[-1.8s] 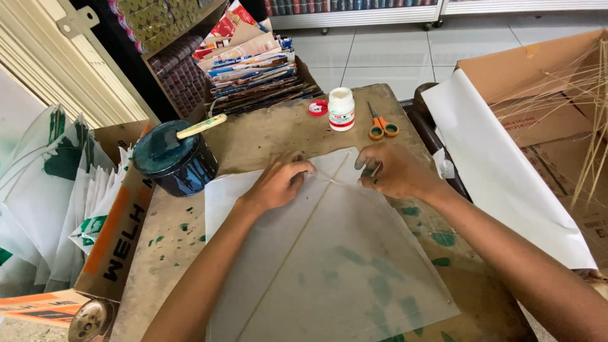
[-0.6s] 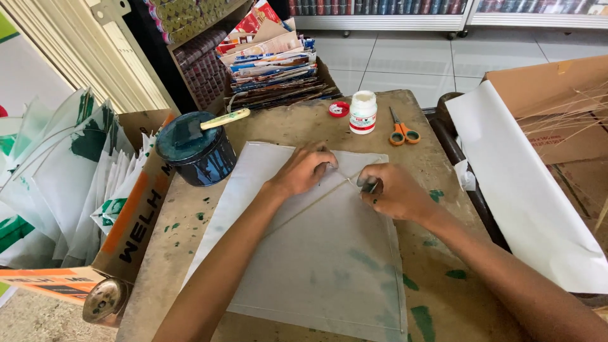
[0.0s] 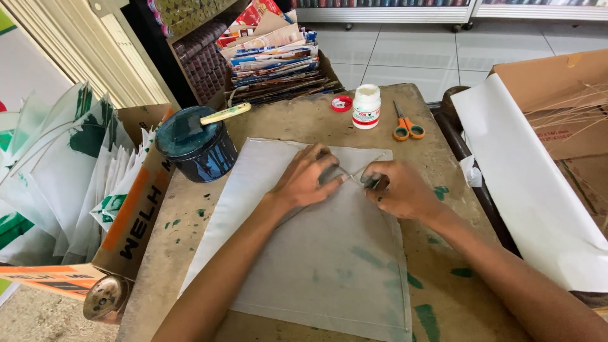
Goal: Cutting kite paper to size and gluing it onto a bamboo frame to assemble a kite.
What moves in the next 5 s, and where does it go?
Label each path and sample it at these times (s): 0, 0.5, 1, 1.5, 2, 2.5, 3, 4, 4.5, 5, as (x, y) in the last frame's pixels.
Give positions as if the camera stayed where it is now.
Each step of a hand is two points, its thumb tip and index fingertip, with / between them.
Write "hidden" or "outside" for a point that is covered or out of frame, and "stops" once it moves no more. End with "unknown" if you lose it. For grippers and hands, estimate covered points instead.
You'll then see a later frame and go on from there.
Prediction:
white glue jar: (366, 107) (366, 107) (366, 107) (367, 105) (366, 107) (354, 148) (336, 165) (331, 165) stops
left hand: (341, 179)/(336, 167) (354, 180)/(360, 176) (363, 183)/(366, 174) (375, 125)/(353, 96) (377, 119)/(359, 97) (361, 168)/(348, 137) (345, 184)/(333, 156) (342, 190)/(329, 159) stops
right hand: (363, 189)/(365, 176) (367, 185)/(371, 172) (386, 172)/(389, 159) (407, 155)/(406, 124) (384, 133)/(395, 95) (357, 178)/(387, 121) (355, 181)/(361, 145) (349, 187)/(348, 154) stops

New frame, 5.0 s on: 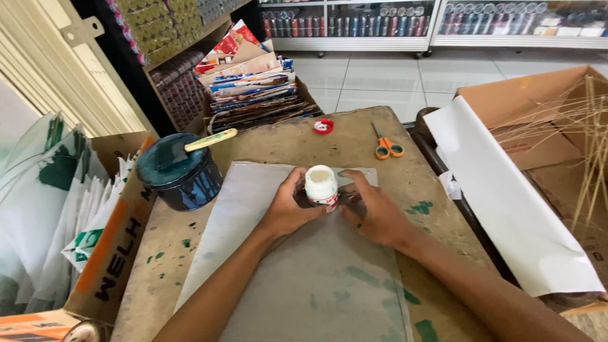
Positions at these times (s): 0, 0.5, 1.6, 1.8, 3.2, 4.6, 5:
left hand: (333, 213)/(319, 181) (333, 212)/(318, 181) (334, 209)/(318, 179) (334, 209)/(318, 181) (326, 206)/(318, 168) (313, 198)/(309, 165) (314, 198)/(310, 165)
right hand: (341, 210)/(340, 176) (341, 210)/(338, 175) (344, 213)/(339, 180) (343, 213)/(338, 179) (319, 208)/(320, 176) (311, 200)/(321, 193) (309, 198)/(321, 196)

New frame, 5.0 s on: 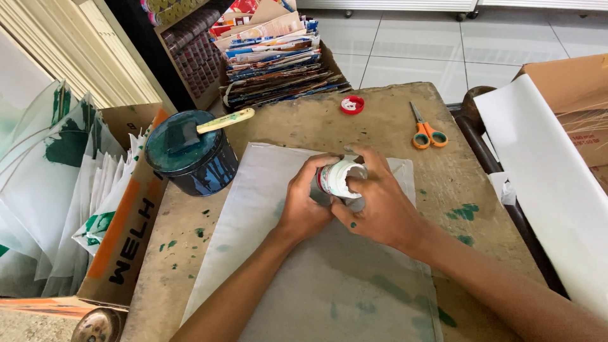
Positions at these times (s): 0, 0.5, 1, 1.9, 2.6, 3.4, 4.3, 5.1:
left hand: (340, 197)/(338, 159) (338, 198)/(339, 161) (340, 198)/(340, 162) (338, 199)/(339, 163) (344, 196)/(329, 159) (386, 207)/(406, 193) (392, 210)/(406, 183) (394, 212)/(404, 183)
right hand: (335, 198)/(349, 195) (336, 200)/(351, 196) (335, 200)/(351, 197) (334, 201)/(349, 197) (359, 190)/(366, 158) (438, 178)/(430, 162) (431, 177)/(415, 162) (429, 177)/(414, 162)

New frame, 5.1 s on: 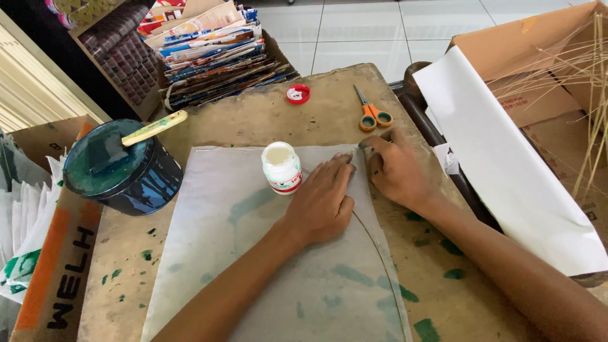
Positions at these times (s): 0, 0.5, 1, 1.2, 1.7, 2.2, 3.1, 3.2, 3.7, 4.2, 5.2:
right hand: (378, 158)/(362, 144) (382, 155)/(366, 145) (379, 156)/(363, 150) (378, 159)/(360, 150) (377, 168)/(362, 158) (379, 179)/(363, 166) (386, 209)/(368, 193) (383, 208)/(368, 197) (402, 185)/(380, 163) (384, 179)/(363, 147) (377, 175)/(362, 148)

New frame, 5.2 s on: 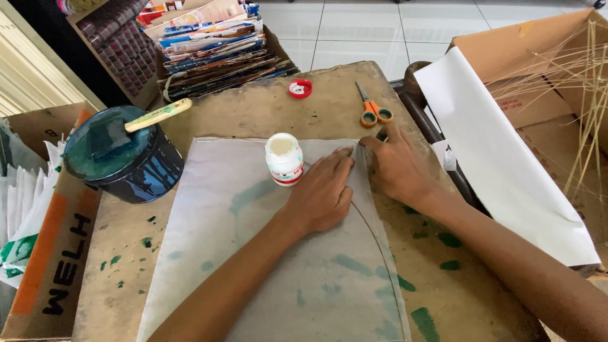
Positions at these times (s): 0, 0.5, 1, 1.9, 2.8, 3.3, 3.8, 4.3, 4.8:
left hand: (346, 186)/(353, 159) (346, 186)/(354, 160) (346, 186)/(354, 160) (343, 181)/(354, 182) (289, 186)/(273, 153) (290, 186)/(278, 153) (297, 183)/(273, 151) (334, 217)/(352, 208) (346, 212)/(362, 194)
right hand: (378, 170)/(363, 143) (382, 170)/(368, 142) (381, 166)/(364, 140) (385, 161)/(372, 129) (281, 190)/(287, 168) (277, 189)/(294, 180) (307, 184)/(310, 143) (391, 200)/(384, 181) (389, 202)/(375, 188)

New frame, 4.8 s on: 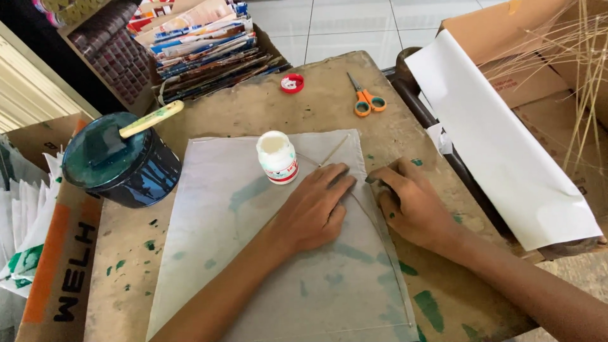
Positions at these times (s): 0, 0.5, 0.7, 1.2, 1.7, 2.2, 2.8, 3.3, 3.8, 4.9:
left hand: (340, 201)/(355, 182) (338, 202)/(355, 180) (338, 202)/(355, 180) (335, 205)/(354, 179) (338, 205)/(354, 180) (338, 204)/(355, 182) (337, 206)/(355, 182) (338, 205)/(353, 182) (339, 205)/(353, 183) (297, 177)/(264, 152)
right hand: (384, 189)/(369, 176) (381, 190)/(369, 177) (380, 189)/(368, 177) (380, 194)/(368, 184) (383, 202)/(368, 193) (390, 219)/(375, 213) (391, 229)/(379, 223) (391, 236)/(386, 233) (402, 245)/(392, 234) (274, 173)/(272, 136)

